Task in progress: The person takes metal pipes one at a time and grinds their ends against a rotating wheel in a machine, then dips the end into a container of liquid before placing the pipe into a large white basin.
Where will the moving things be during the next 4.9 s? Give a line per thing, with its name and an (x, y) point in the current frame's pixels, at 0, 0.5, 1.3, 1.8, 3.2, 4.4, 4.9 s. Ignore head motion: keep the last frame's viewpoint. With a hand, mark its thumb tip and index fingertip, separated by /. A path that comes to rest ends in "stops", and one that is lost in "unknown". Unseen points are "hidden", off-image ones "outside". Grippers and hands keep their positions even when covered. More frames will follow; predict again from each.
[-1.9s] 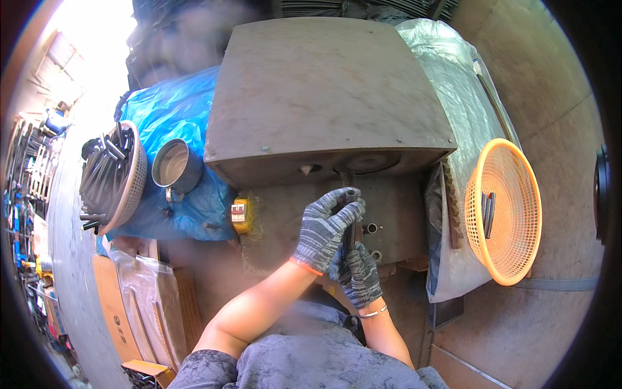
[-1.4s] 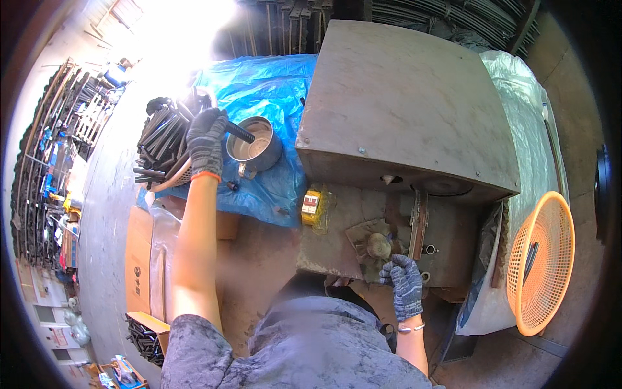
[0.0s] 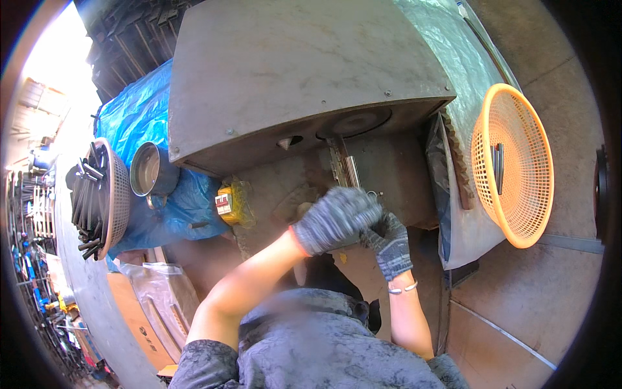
short dark metal pipe: (357, 187) (341, 165) stops
left hand: (359, 222)/(375, 205) (351, 186)/(336, 169) (354, 186)/(347, 170) stops
right hand: (362, 231)/(368, 222) (353, 205)/(363, 193) (347, 204)/(356, 198) stops

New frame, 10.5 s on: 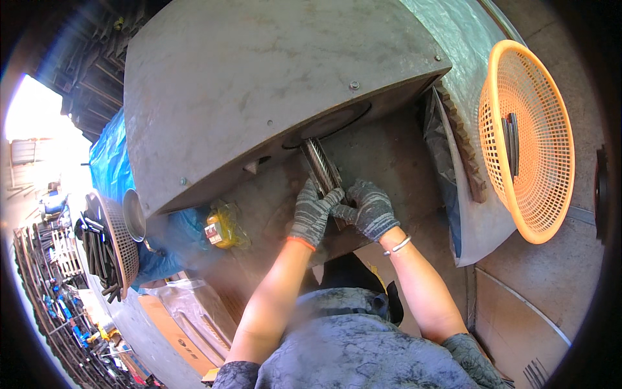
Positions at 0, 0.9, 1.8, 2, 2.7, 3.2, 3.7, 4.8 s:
short dark metal pipe: (322, 169) (321, 169) (321, 169) (321, 169) (314, 189) (295, 206) (280, 187) (351, 157)
left hand: (340, 190)/(334, 175) (338, 190)/(334, 176) (338, 190)/(334, 177) (337, 191)/(334, 178) (320, 193)/(305, 180) (291, 208)/(297, 198) (274, 188)/(286, 185) (355, 163)/(363, 160)
right hand: (334, 210)/(346, 199) (334, 211)/(345, 198) (335, 211)/(344, 198) (334, 212)/(347, 200) (333, 213)/(341, 195) (310, 240)/(309, 223) (290, 221)/(295, 195) (359, 193)/(363, 180)

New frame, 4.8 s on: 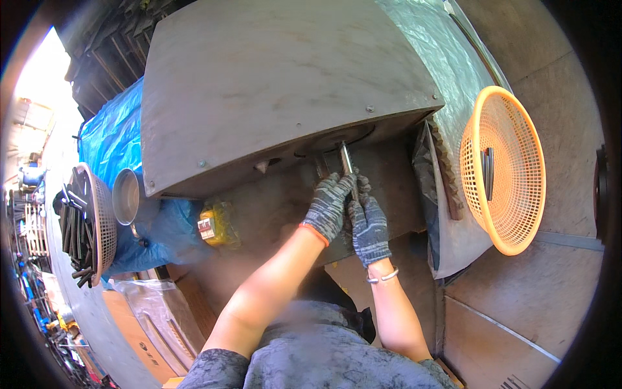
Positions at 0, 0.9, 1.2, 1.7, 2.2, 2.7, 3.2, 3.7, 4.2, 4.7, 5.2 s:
short dark metal pipe: (350, 172) (341, 165) (343, 166) (343, 212) (306, 241) (220, 264) (171, 276) (159, 274) (156, 277) (161, 277) (164, 276)
left hand: (353, 177)/(359, 176) (342, 161)/(350, 163) (344, 162)/(350, 161) (340, 195)/(340, 181) (297, 234)/(297, 214) (202, 261)/(198, 240) (149, 271)/(149, 254) (141, 268)/(139, 254) (139, 261)/(142, 251) (139, 262)/(144, 250) (144, 264)/(145, 252)
right hand: (353, 204)/(357, 194) (348, 187)/(343, 177) (346, 188)/(345, 174) (344, 241)/(346, 227) (316, 264)/(316, 250) (242, 287)/(244, 273) (196, 295)/(195, 283) (180, 293)/(183, 282) (172, 296)/(175, 292) (180, 297)/(181, 291) (185, 291)/(180, 283)

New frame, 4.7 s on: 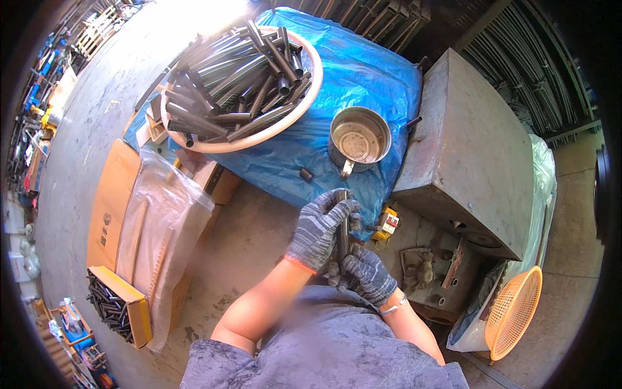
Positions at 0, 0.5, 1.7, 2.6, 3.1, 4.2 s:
short dark metal pipe: (343, 230) (339, 231) (309, 205) (363, 205) (373, 218) (367, 227)
left hand: (349, 204)/(351, 195) (348, 209)/(344, 196) (303, 211)/(308, 193) (376, 230)/(401, 213) (373, 194)/(384, 193) (366, 204)/(382, 210)
right hand: (346, 262)/(333, 253) (342, 257)/(331, 244) (332, 213)/(331, 198) (386, 243)/(386, 229) (375, 267)/(386, 249) (363, 270)/(371, 257)

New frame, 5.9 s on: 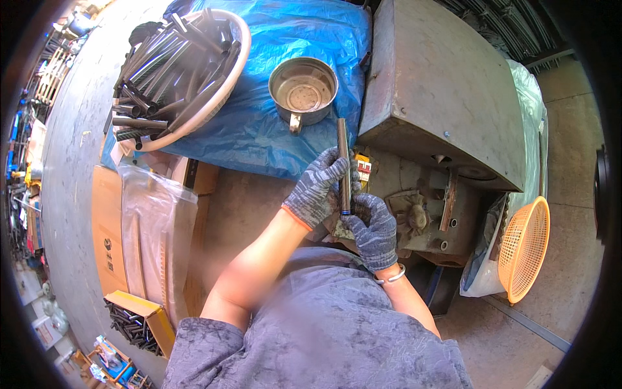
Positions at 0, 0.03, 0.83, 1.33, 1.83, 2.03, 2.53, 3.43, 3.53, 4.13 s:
short dark metal pipe: (344, 167) (343, 167) (340, 169) (332, 170) stops
left hand: (348, 160)/(352, 155) (348, 160)/(351, 154) (338, 163)/(348, 156) (325, 159)/(346, 153) (322, 158)/(343, 151) (321, 158)/(342, 151) (315, 157)/(337, 150) (321, 159)/(342, 153) stops
right hand: (348, 218)/(355, 199) (348, 218)/(355, 199) (346, 219)/(356, 199) (340, 219)/(350, 203) (337, 218)/(348, 203) (335, 219)/(346, 202) (330, 219)/(341, 200) stops

